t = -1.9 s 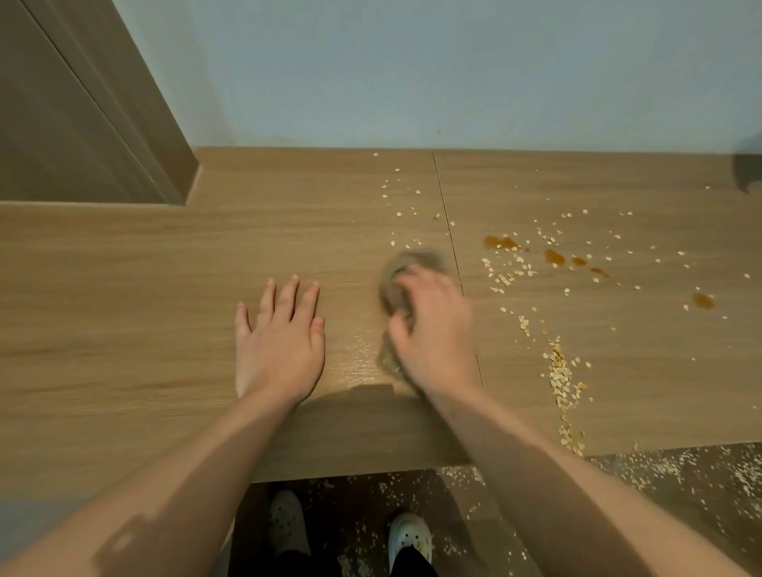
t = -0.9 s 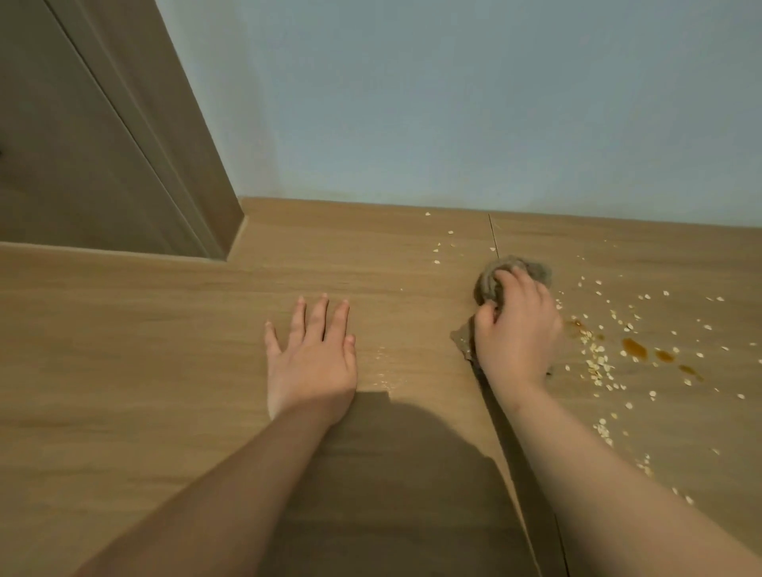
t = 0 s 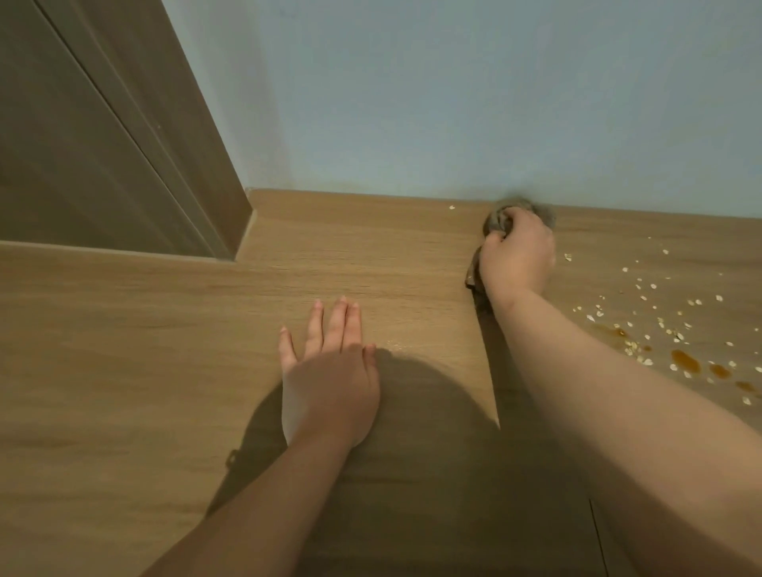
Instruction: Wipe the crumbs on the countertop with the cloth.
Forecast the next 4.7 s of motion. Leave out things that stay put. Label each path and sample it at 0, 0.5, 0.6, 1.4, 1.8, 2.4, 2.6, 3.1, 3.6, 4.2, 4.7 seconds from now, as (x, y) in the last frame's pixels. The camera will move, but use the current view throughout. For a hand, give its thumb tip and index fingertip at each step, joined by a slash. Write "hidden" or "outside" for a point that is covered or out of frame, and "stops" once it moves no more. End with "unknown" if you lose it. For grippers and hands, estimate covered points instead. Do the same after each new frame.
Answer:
gray-brown cleaning cloth: (500, 234) (521, 233) (544, 243) (423, 217) (510, 255) (543, 326) (531, 392) (534, 447) (547, 378) (511, 301) (491, 263)
left hand: (366, 332)/(349, 286) (368, 341)/(352, 288) (369, 341)/(352, 292) (364, 333)/(329, 286) (364, 329)/(336, 286) (409, 362)/(412, 321) (421, 404)/(415, 349) (435, 454)/(419, 389) (425, 433)/(412, 372) (423, 402)/(401, 361) (402, 366)/(378, 327)
right hand: (502, 232)/(507, 210) (517, 240)/(524, 213) (544, 248)/(555, 222) (425, 224)/(414, 198) (517, 254)/(518, 219) (549, 361)/(540, 321) (528, 418)/(519, 367) (528, 475)/(518, 412) (530, 409)/(514, 376) (491, 313)/(491, 270) (481, 285)/(468, 261)

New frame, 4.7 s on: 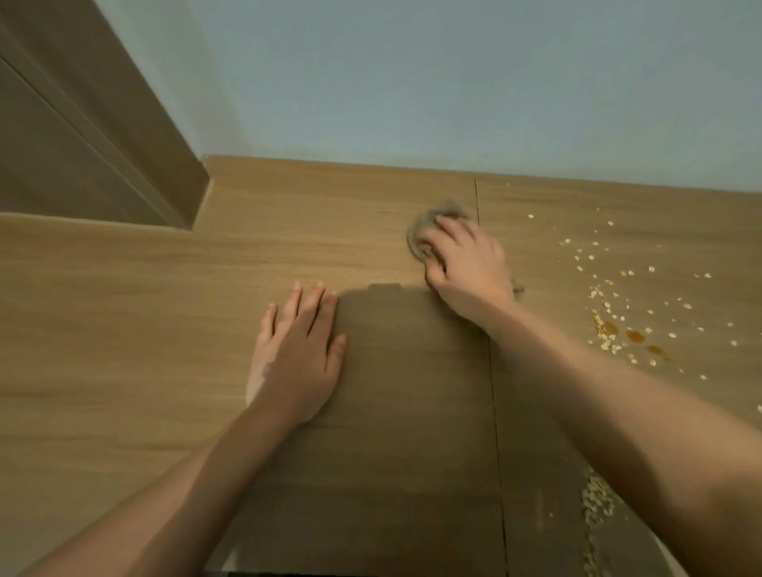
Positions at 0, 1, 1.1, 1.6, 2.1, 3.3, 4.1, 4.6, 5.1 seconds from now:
gray-brown cleaning cloth: (437, 234) (446, 370) (448, 329) (544, 283) (533, 247) (588, 278) (585, 385) (555, 423) (557, 485)
left hand: (344, 331)/(329, 294) (367, 317)/(373, 280) (399, 324)/(400, 286) (464, 274)/(434, 237) (465, 273)/(434, 234) (464, 284)/(444, 248) (497, 406)/(468, 361) (485, 473)/(469, 396) (474, 459)/(463, 396)
right hand: (427, 255)/(417, 232) (455, 414)/(429, 406) (465, 360)/(439, 352) (546, 296)/(522, 275) (522, 268)/(505, 251) (586, 290)/(569, 273) (582, 394)/(552, 370) (554, 436)/(524, 412) (557, 494)/(531, 468)

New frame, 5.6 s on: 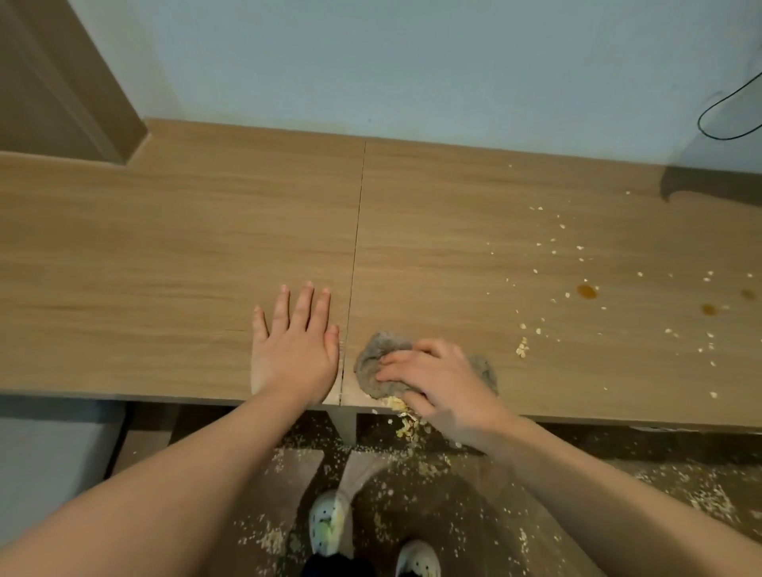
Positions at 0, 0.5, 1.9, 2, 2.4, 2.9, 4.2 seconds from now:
gray-brown cleaning cloth: (396, 368) (416, 382) (493, 371) (522, 364) (489, 356) (531, 265) (510, 256)
left hand: (331, 317)/(322, 277) (330, 322)/(316, 284) (393, 316)/(359, 283) (395, 317)/(361, 283) (392, 316)/(360, 282) (394, 313)/(362, 278) (406, 298)/(391, 262)
right hand: (394, 380)/(366, 361) (415, 397)/(390, 375) (483, 379)/(463, 343) (523, 367)/(502, 332) (487, 361)/(463, 337) (524, 267)/(516, 239) (512, 258)/(495, 238)

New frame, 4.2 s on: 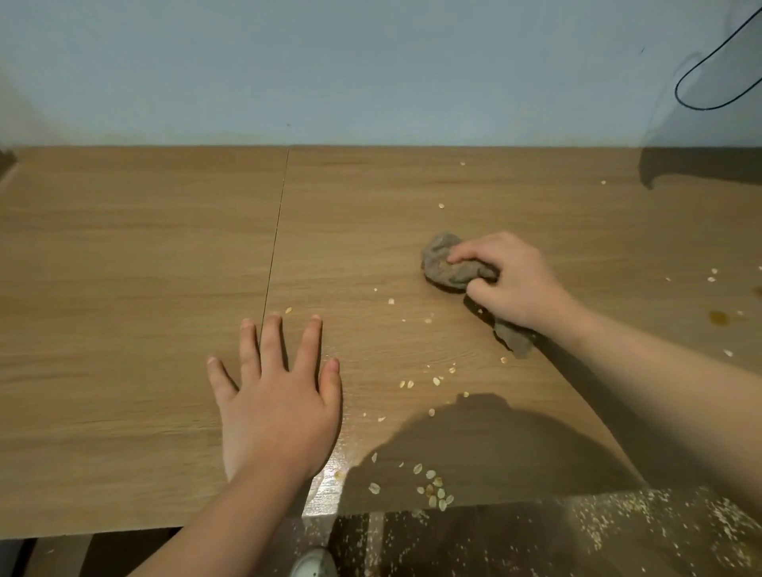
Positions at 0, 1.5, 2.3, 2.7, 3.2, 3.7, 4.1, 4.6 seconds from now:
gray-brown cleaning cloth: (467, 275) (438, 258) (450, 389) (417, 390) (400, 284) (332, 269) (347, 453) (459, 407)
left hand: (327, 350)/(309, 300) (326, 346)/(309, 300) (320, 349)/(303, 311) (273, 366)/(248, 317) (251, 390)/(240, 317) (234, 382)/(232, 312) (240, 368)/(235, 316) (299, 427)/(289, 364)
right hand: (469, 277)/(446, 254) (413, 247)/(410, 240) (430, 389)/(420, 341) (389, 390)/(384, 350) (378, 276)/(378, 260) (297, 260)/(297, 247) (327, 471)/(315, 468) (425, 398)/(415, 368)

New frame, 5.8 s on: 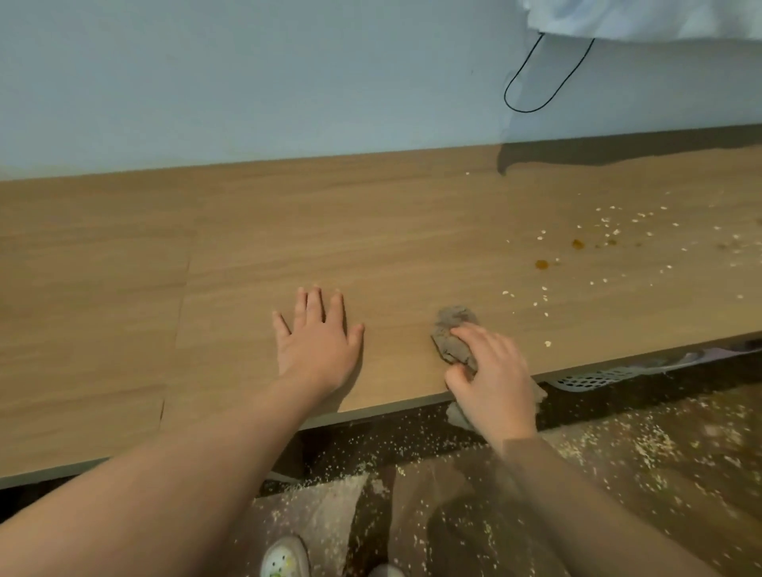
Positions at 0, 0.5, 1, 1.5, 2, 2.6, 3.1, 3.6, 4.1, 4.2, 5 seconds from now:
gray-brown cleaning cloth: (462, 351) (597, 324) (611, 258) (619, 237) (592, 216) (592, 200) (582, 194) (566, 185) (515, 167) (503, 171) (520, 230)
left hand: (359, 316)/(339, 282) (429, 319)/(398, 281) (464, 240)/(434, 218) (463, 238)/(432, 213) (465, 237)/(434, 212) (477, 233)/(435, 212) (476, 232)/(435, 212) (476, 228)/(434, 210) (469, 232)/(432, 220) (469, 231)/(432, 221) (465, 232)/(434, 208)
right hand: (451, 357)/(447, 318) (580, 311)/(597, 290) (604, 244)/(618, 227) (633, 224)/(651, 213) (587, 199)/(589, 175) (588, 186)/(602, 166) (582, 177)/(589, 161) (568, 161)/(567, 147) (506, 159)/(500, 140) (487, 158)/(490, 143) (517, 234)/(490, 225)

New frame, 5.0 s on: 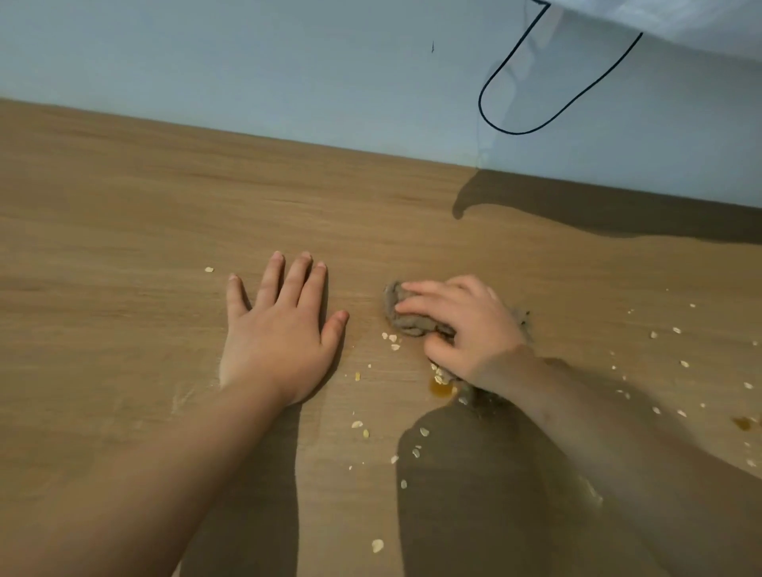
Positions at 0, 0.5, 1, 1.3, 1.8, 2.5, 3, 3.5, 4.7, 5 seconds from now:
gray-brown cleaning cloth: (429, 320) (459, 354) (434, 448) (560, 298) (480, 276) (385, 386) (369, 395) (500, 417) (258, 504) (273, 485)
left hand: (342, 302)/(319, 249) (339, 301)/(316, 253) (322, 382)/(315, 321) (321, 379)/(318, 310) (316, 370)/(311, 325) (295, 357)/(298, 312) (289, 360)/(300, 312) (289, 364)/(299, 319) (101, 500)/(153, 400) (86, 481)/(162, 399)
right hand: (422, 325)/(387, 299) (436, 377)/(425, 318) (426, 472)/(403, 412) (546, 273)/(574, 250) (458, 269)/(461, 239) (346, 393)/(340, 384) (332, 399)/(322, 384) (475, 399)/(486, 368) (231, 475)/(247, 412) (247, 457)/(246, 400)

